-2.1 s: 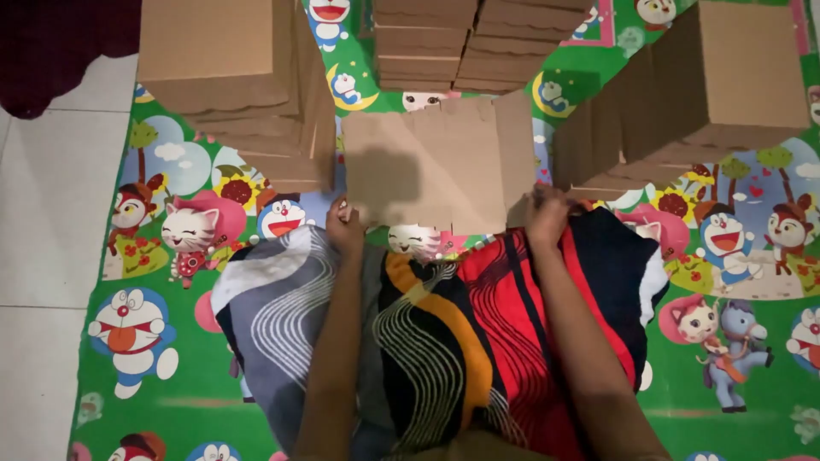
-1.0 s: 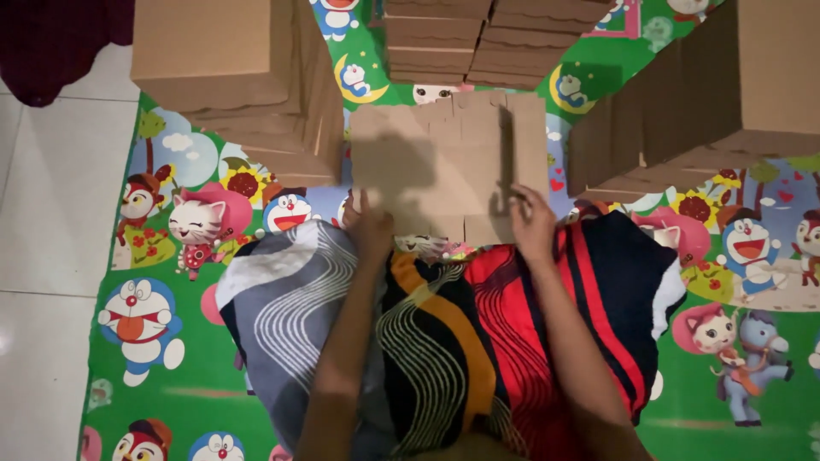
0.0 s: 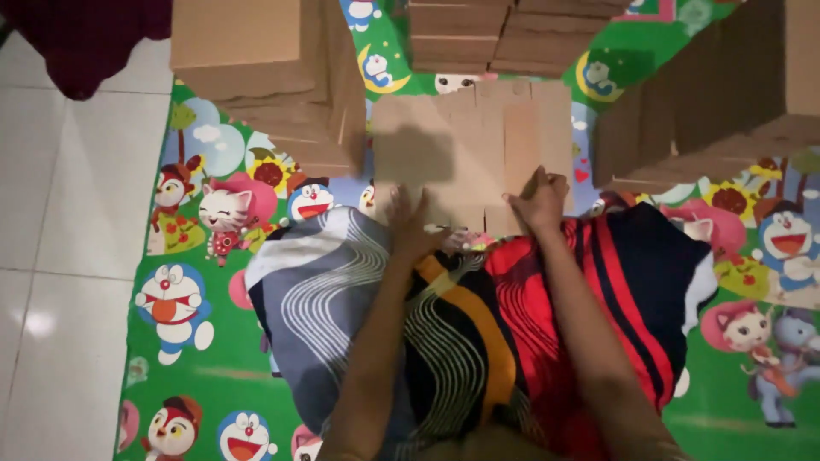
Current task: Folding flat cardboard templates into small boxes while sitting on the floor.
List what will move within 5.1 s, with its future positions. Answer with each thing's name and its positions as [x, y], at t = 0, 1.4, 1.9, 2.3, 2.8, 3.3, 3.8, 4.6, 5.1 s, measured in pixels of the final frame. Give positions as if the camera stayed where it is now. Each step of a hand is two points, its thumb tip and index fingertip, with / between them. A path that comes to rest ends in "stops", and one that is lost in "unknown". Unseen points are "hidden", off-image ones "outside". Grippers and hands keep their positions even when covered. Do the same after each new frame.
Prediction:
brown cardboard box template: [455, 156] [423, 184] [424, 174] [431, 167] [447, 168] [443, 163] [445, 165] [441, 168] [451, 164]
left hand: [452, 231]/[425, 188] [440, 233]/[435, 196] [440, 229]/[405, 201] [409, 228]/[367, 209] [387, 221]/[388, 208] [416, 253]/[381, 203] [395, 233]/[395, 221] [409, 243]/[393, 211] [403, 226]/[370, 196]
right hand: [506, 198]/[540, 167] [452, 186]/[453, 164] [439, 206]/[447, 181] [424, 217]/[447, 180] [506, 200]/[524, 165] [488, 202]/[502, 176] stops

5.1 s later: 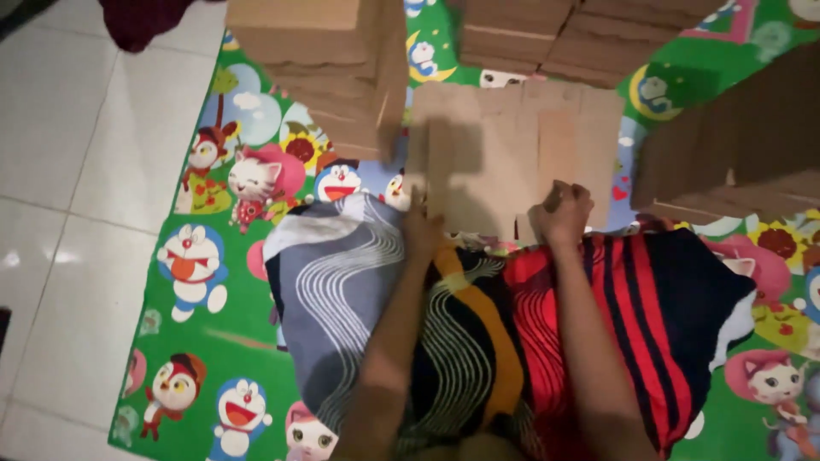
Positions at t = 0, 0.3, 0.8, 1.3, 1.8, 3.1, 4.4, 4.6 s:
brown cardboard box template: [500, 163] [498, 161] [536, 153] [541, 155] [547, 151] [519, 137] [505, 142] [504, 143]
left hand: [443, 220]/[413, 187] [453, 223]/[441, 182] [522, 209]/[518, 164] [517, 225]/[512, 188] [517, 231]/[510, 171] [472, 198]/[450, 190] [543, 222]/[552, 188] [543, 222]/[551, 187]
right hand: [538, 209]/[555, 183] [525, 210]/[547, 184] [532, 199]/[540, 176] [531, 209]/[522, 183] [534, 195]/[526, 176] [592, 196]/[600, 185] [549, 208]/[561, 201] [551, 209]/[561, 203]

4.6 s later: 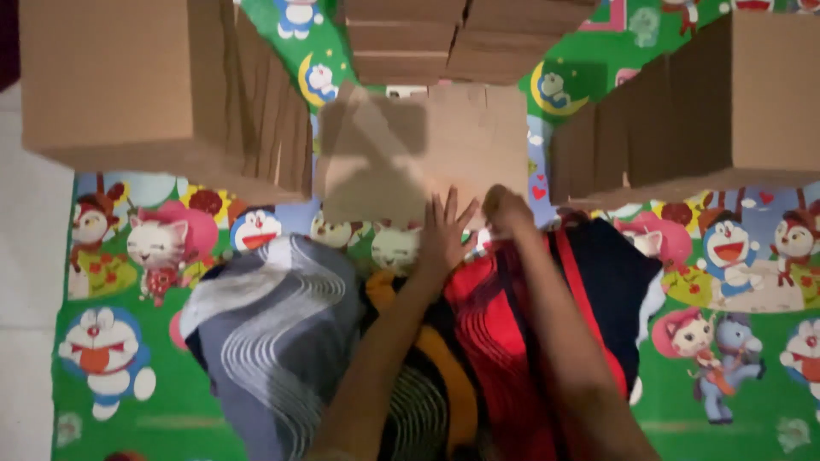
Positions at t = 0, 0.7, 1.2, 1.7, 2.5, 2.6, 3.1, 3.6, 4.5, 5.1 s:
brown cardboard box template: [425, 156] [443, 173] [437, 166] [439, 157] [436, 161] [437, 162] [437, 165] [445, 168] [443, 192] [441, 205]
left hand: [475, 233]/[477, 199] [381, 225]/[392, 211] [385, 241]/[388, 214] [383, 210]/[382, 199] [405, 211]/[383, 174] [410, 231]/[386, 179] [412, 232]/[387, 179] [477, 164]/[470, 117] [484, 197]/[494, 168] [478, 216]/[494, 177]
right hand: [481, 218]/[490, 209] [451, 276]/[440, 234] [444, 238]/[438, 230] [443, 219]/[467, 211] [419, 221]/[462, 201] [422, 225]/[464, 202] [420, 230]/[456, 204] [515, 163]/[522, 141] [530, 197]/[511, 156] [501, 192]/[496, 170]

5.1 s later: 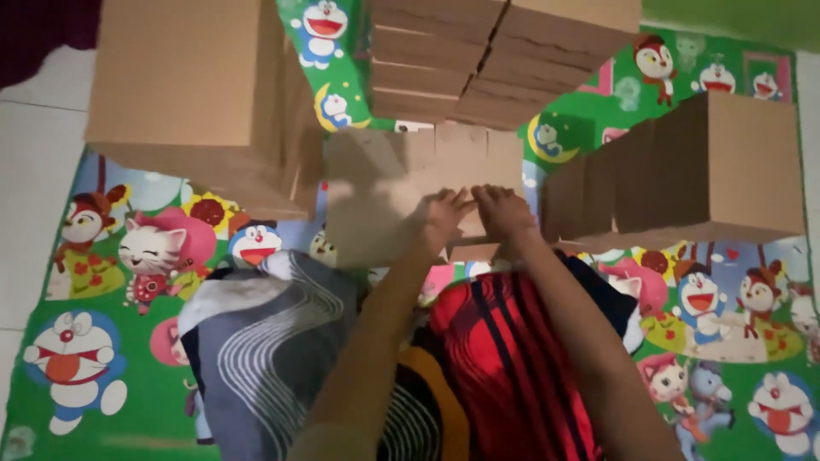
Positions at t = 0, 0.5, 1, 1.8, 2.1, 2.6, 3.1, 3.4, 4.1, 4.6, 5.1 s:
left hand: [460, 237]/[478, 201] [368, 230]/[366, 173] [360, 210]/[363, 201] [387, 234]/[380, 196] [407, 243]/[392, 199] [405, 245]/[392, 195] [403, 218]/[390, 178] [531, 264]/[526, 241] [496, 245]/[494, 241] [479, 266]/[476, 262] [474, 262]/[474, 257]
right hand: [485, 215]/[482, 194] [477, 201]/[477, 185] [445, 186]/[437, 177] [433, 225]/[420, 196] [429, 238]/[409, 201] [406, 230]/[407, 191] [456, 263]/[467, 253] [465, 249]/[487, 242] [513, 270]/[519, 271] [486, 266]/[492, 267] [480, 270]/[485, 268]

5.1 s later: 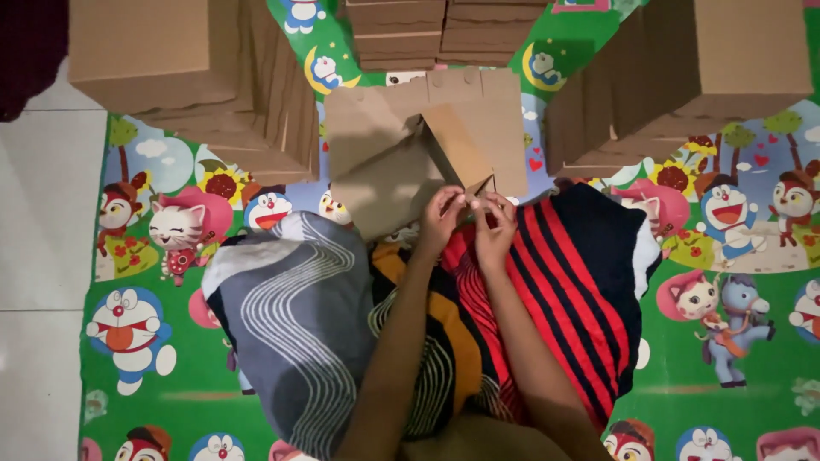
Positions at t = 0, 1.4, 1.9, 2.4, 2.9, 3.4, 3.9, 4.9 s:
brown cardboard box template: [413, 173] [417, 177] [422, 156] [430, 140] [415, 144] [400, 156] [393, 156] [388, 159]
left hand: [463, 196]/[463, 193] [460, 204]/[461, 196] [503, 196]/[515, 182] [429, 215]/[432, 200] [475, 234]/[465, 213] [451, 225]/[445, 226] [454, 226]/[451, 216] [453, 223]/[439, 206]
right hand: [470, 203]/[474, 200] [461, 205]/[479, 201] [481, 212]/[489, 198] [526, 195]/[525, 183] [462, 205]/[468, 191] [481, 198]/[481, 189] [458, 205]/[463, 205] [448, 223]/[448, 219]

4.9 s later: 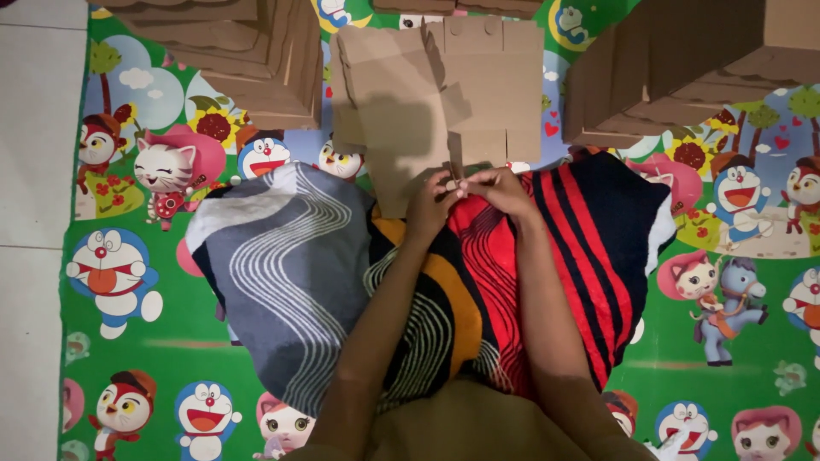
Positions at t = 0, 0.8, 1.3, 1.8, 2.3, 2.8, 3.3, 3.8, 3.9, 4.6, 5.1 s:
brown cardboard box template: [401, 118] [403, 113] [400, 113] [418, 111] [429, 141] [423, 156] [432, 159] [432, 149] [433, 145] [436, 124] [430, 130]
left hand: [464, 191]/[450, 173] [457, 169]/[451, 161] [461, 102]/[447, 110] [448, 116]/[445, 118] [475, 145]/[472, 143] [466, 144]/[456, 142] [482, 167]/[472, 172] [470, 186]/[467, 182] [467, 185]/[467, 183] [483, 135]/[483, 128] [479, 155]/[469, 149]
right hand: [459, 191]/[459, 186] [458, 165]/[461, 145] [458, 161]/[471, 159] [463, 162]/[480, 139] [474, 142]/[476, 138] [479, 144]/[478, 137] [483, 157]/[479, 147] [477, 183]/[483, 120] [475, 170]/[490, 114] [494, 146]/[503, 146] [485, 152]/[491, 146]

